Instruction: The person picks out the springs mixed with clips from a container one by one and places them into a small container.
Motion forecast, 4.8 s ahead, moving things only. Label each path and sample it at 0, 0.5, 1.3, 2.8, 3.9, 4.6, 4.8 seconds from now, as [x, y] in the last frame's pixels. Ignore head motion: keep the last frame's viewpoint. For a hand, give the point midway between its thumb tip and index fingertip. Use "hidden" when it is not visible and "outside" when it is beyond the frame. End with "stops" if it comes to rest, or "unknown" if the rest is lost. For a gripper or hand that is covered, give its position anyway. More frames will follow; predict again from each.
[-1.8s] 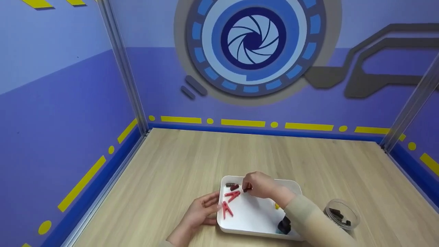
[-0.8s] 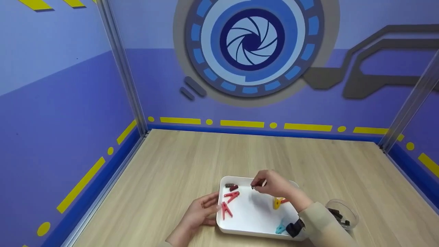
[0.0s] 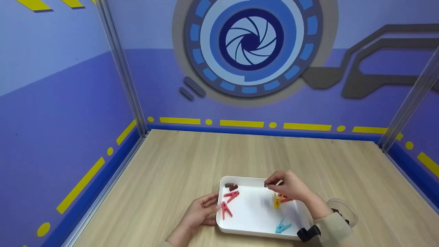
dark brown spring: [268, 185] [279, 186] [310, 185] [337, 199] hidden hidden hidden
right hand: [268, 188] [280, 189] [311, 187] [337, 200] [321, 192] [307, 192] [303, 190]

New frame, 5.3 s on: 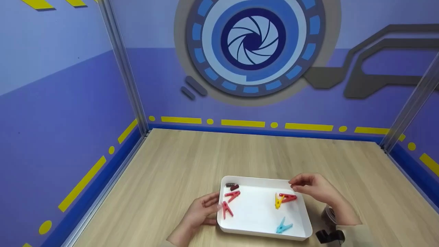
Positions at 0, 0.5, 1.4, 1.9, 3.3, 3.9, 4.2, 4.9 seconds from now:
reddish-brown spring: [235, 187] [235, 187] [235, 187] [235, 187] [234, 188] [237, 186] [241, 184] [252, 181]
right hand: [292, 188] [281, 184] [258, 181] [246, 185] [235, 190] [236, 190] [240, 187] [252, 184]

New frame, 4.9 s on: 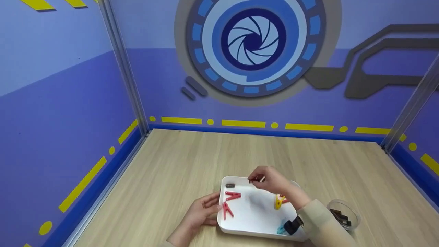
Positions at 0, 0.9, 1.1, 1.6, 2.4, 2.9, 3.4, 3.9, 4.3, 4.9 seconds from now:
reddish-brown spring: [252, 181] [270, 183] [273, 183] [285, 183] [304, 185] [321, 188] [336, 200] hidden hidden hidden
right hand: [252, 184] [271, 185] [274, 185] [286, 186] [305, 187] [322, 191] [337, 202] [339, 205] [339, 205] [337, 202]

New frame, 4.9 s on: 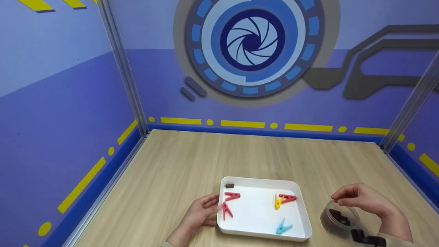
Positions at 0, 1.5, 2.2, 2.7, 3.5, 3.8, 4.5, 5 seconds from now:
right hand: [336, 202] [295, 182] [272, 182] [255, 183] [237, 186] [233, 188] stops

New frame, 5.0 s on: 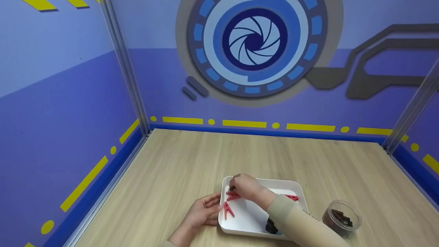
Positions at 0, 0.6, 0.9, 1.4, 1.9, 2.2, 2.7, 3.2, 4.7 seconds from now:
dark brown spring: [233, 189] [235, 187] [238, 185] [243, 183] [251, 181] [257, 182] [266, 182] [282, 184] [333, 196]
right hand: [234, 191] [236, 191] [239, 189] [243, 186] [251, 184] [257, 185] [267, 184] [283, 186] [333, 199]

